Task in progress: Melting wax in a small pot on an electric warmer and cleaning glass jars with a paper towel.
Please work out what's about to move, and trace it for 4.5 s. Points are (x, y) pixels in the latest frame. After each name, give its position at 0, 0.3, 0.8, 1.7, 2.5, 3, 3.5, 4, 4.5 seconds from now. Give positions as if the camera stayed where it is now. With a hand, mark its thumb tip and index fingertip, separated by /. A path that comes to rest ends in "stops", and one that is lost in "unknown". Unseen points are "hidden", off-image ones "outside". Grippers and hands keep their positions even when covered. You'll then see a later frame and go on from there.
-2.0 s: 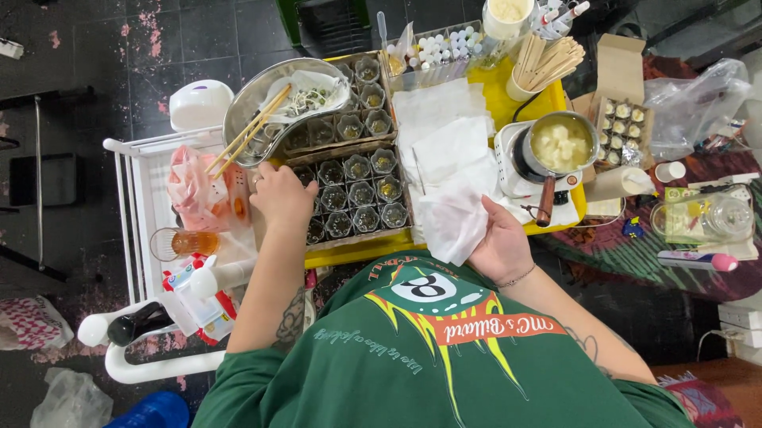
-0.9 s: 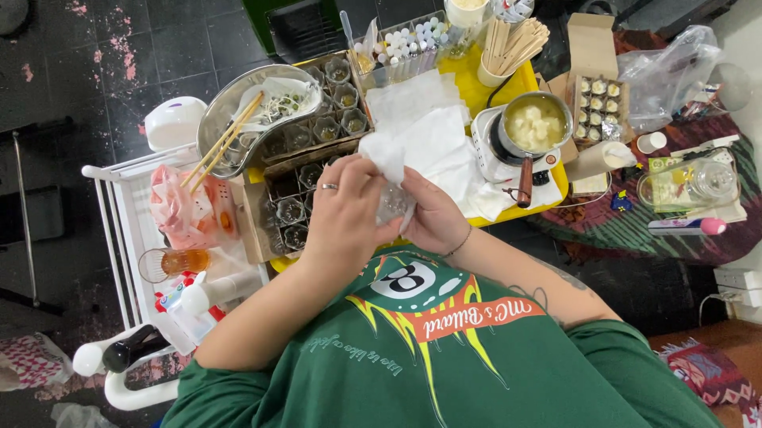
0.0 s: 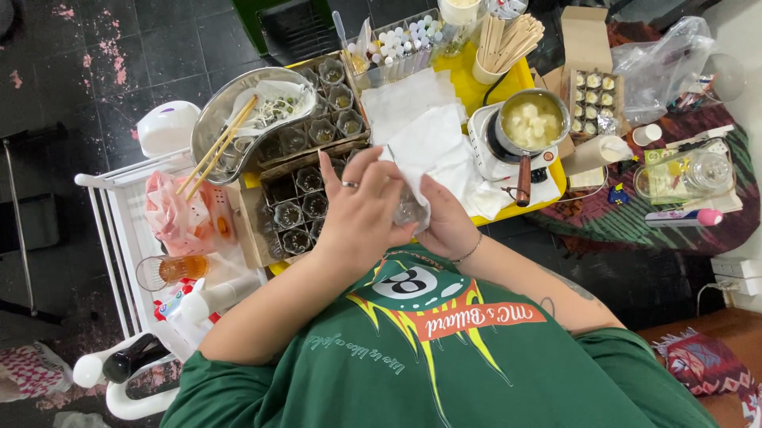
white paper towel: (416, 190) (418, 232) (413, 196) (413, 182) (431, 207) (439, 211) (435, 218) (432, 215) (415, 201)
small faceted glass jar: (406, 207) (411, 212) (391, 190) (403, 201) (283, 185) (276, 189) stops
small faceted glass jar: (288, 215) (288, 215) (288, 215) (288, 215) (288, 215) (288, 215) (288, 215) (280, 215) (340, 202)
left hand: (414, 229)/(397, 185) (410, 239)/(400, 197) (397, 216)/(376, 172) (418, 221)/(393, 178) (303, 195)/(274, 183) (293, 195)/(262, 193) (302, 224)/(265, 222) (302, 219)/(266, 216) (344, 212)/(324, 195)
right hand: (426, 178)/(395, 173) (410, 184)/(391, 191) (414, 190)/(400, 186) (411, 193)/(394, 172) (469, 174)/(417, 177) (459, 188)/(427, 189) (454, 197)/(427, 196) (452, 197)/(426, 195) (444, 184)/(399, 173)

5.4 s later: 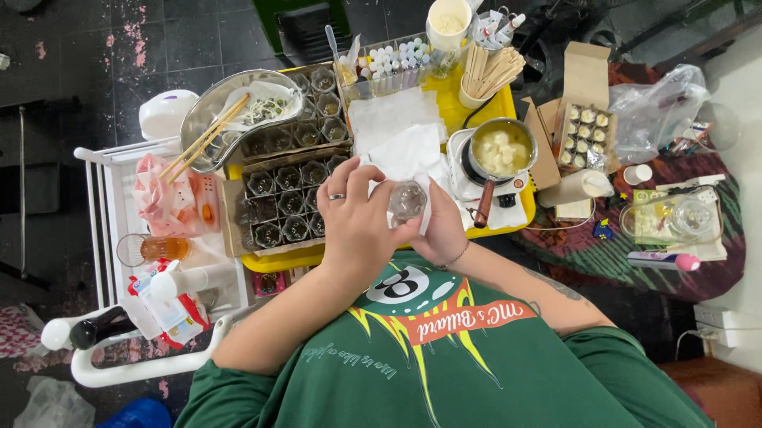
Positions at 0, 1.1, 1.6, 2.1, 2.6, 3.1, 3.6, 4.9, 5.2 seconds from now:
white paper towel: (421, 202) (425, 217) (420, 235) (418, 215) (419, 224) (432, 218) (442, 211) (428, 215) (426, 214)
small faceted glass jar: (406, 200) (418, 200) (420, 204) (403, 202) (395, 212) (280, 211) (271, 211) stops
left hand: (416, 219)/(394, 186) (418, 223)/(401, 184) (420, 225)/(404, 190) (415, 218)/(389, 186) (404, 221)/(379, 190) (302, 213)/(272, 200) (286, 208)/(262, 207) (291, 242)/(260, 235) (291, 239)/(259, 232)
right hand: (428, 177)/(407, 179) (424, 183)/(396, 181) (415, 187)/(391, 193) (416, 208)/(402, 180) (417, 202)/(408, 192) (448, 199)/(428, 186) (462, 200)/(439, 183) (450, 210)/(429, 192) (446, 209)/(426, 192)

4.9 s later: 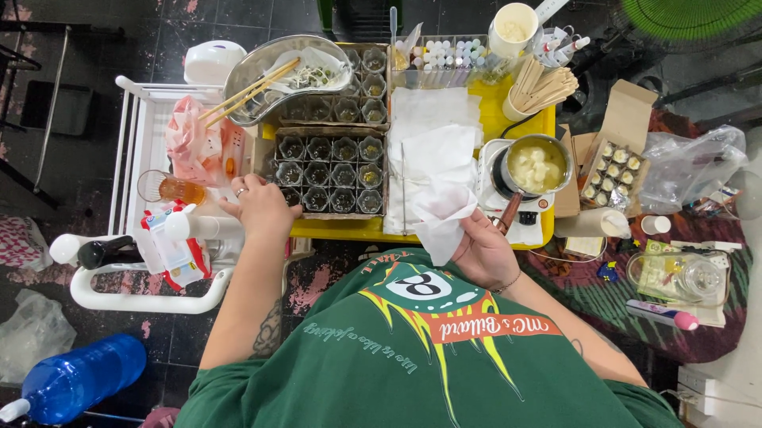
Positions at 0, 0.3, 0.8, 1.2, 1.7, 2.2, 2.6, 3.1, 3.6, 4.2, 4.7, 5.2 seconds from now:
white paper towel: (443, 218) (440, 216) (400, 191) (414, 190) (431, 226) (419, 236) (436, 231) (447, 196) (454, 199) (438, 209) (435, 197) (431, 229)
small faceted glass jar: (289, 197) (290, 197) (351, 200) (401, 198) (420, 195) (425, 187) (414, 185) (437, 199) (447, 202) (462, 190) (460, 188) (443, 202)
left hand: (301, 214)/(273, 199) (301, 211)/(272, 197) (352, 216)/(335, 188) (407, 221)/(400, 181) (422, 221)/(411, 177) (424, 207)/(410, 168) (416, 211)/(402, 167) (437, 225)/(429, 182) (447, 224)/(441, 186) (446, 238)/(417, 174) (427, 224)/(402, 218) (441, 226)/(445, 180)
right hand: (466, 217)/(449, 195) (462, 215)/(445, 195) (424, 206)/(407, 188) (421, 204)/(406, 174) (437, 182)/(407, 183) (440, 194)/(415, 190) (449, 204)/(430, 203) (461, 183)/(430, 167) (451, 173)/(429, 173) (475, 165)/(452, 168) (472, 166)/(453, 166) (447, 177)/(429, 176)

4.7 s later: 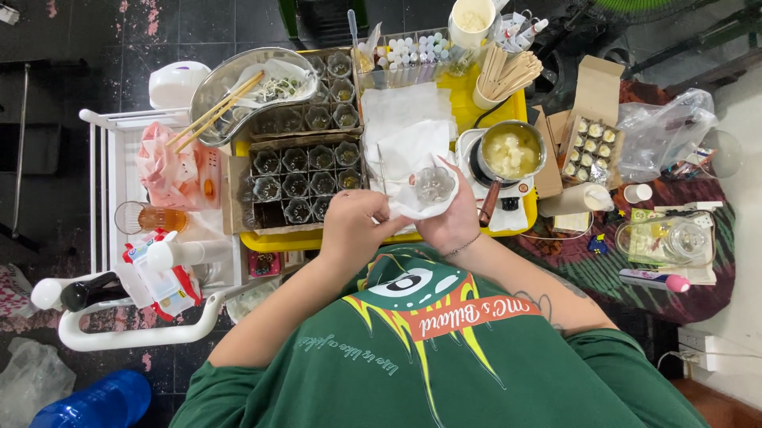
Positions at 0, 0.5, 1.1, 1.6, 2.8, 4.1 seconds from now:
white paper towel: (411, 196) (412, 228) (435, 187) (401, 190) (415, 235) (431, 220)
small faceted glass jar: (432, 185) (415, 202) (406, 198) (388, 197) (390, 204) (271, 214)
left hand: (406, 224)/(381, 221) (418, 225)/(417, 179) (404, 218)/(398, 176) (406, 222)/(390, 187) (397, 217)/(385, 184) (313, 226)/(287, 214)
right hand: (444, 161)/(425, 163) (421, 175)/(403, 176) (455, 165)/(428, 155) (416, 196)/(413, 195) (414, 201)/(393, 197) (434, 211)/(426, 192)

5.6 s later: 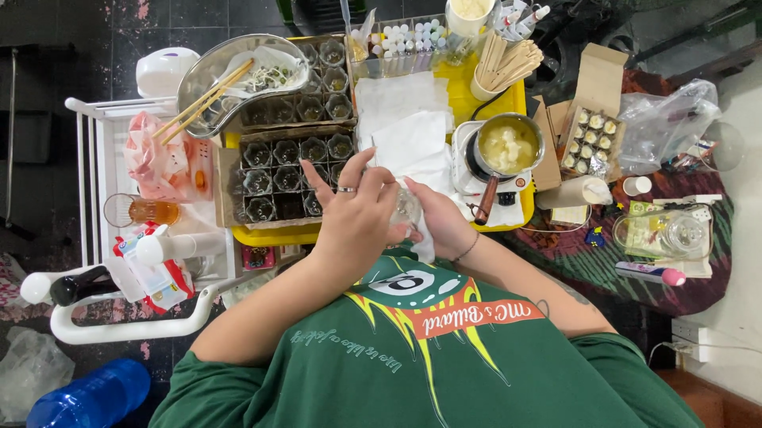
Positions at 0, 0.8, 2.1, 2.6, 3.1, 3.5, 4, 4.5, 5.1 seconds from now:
white paper towel: (420, 232) (406, 192) (422, 220) (413, 207) (384, 210) (377, 231) (397, 217) (404, 234) (447, 206)
small faceted glass jar: (404, 208) (401, 211) (294, 208) (294, 204) stops
left hand: (405, 232)/(390, 195) (411, 232)/(394, 198) (310, 217)/(282, 206) (334, 200)/(318, 190) (383, 207)/(386, 208) (386, 245)/(393, 241) (410, 248)/(415, 227) (426, 234)/(432, 231) (396, 232)/(388, 208)
right hand: (410, 180)/(389, 194) (419, 178)/(391, 186) (417, 195)/(413, 182) (450, 155)/(417, 175) (398, 214)/(373, 192) (387, 236)/(377, 214) (407, 207)/(396, 217) (409, 231)/(406, 234) (434, 204)/(416, 192)

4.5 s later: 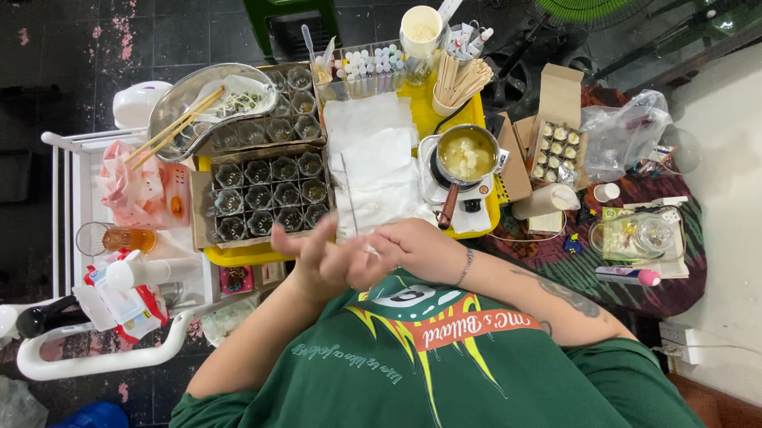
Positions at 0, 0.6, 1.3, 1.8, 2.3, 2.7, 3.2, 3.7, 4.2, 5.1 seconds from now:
white paper towel: (371, 247) (407, 218) (430, 217) (430, 217) (430, 217) (430, 217) (430, 217) (430, 217) (430, 217) hidden
thin metal stirring rod: (350, 194) (350, 194) (350, 194) (350, 194) (350, 194) (350, 189) (418, 186) (541, 154) (562, 95) (545, 139)
left hand: (384, 246)/(387, 243) (356, 245)/(345, 222) (338, 208)/(346, 188) (358, 215)/(373, 206) (324, 247)/(326, 245) (326, 251)/(322, 246) (342, 238)/(346, 230) (377, 211)/(379, 204) (419, 197)/(415, 186) (441, 220)/(446, 229)
right hand: (372, 244)/(371, 248) (390, 217)/(373, 206) (365, 190)/(332, 175) (370, 184)/(414, 141) (371, 216)/(381, 221) (374, 227)/(382, 233) (439, 222)/(439, 223) (557, 177)/(563, 185) (536, 138)/(542, 141) (498, 183)/(508, 179)

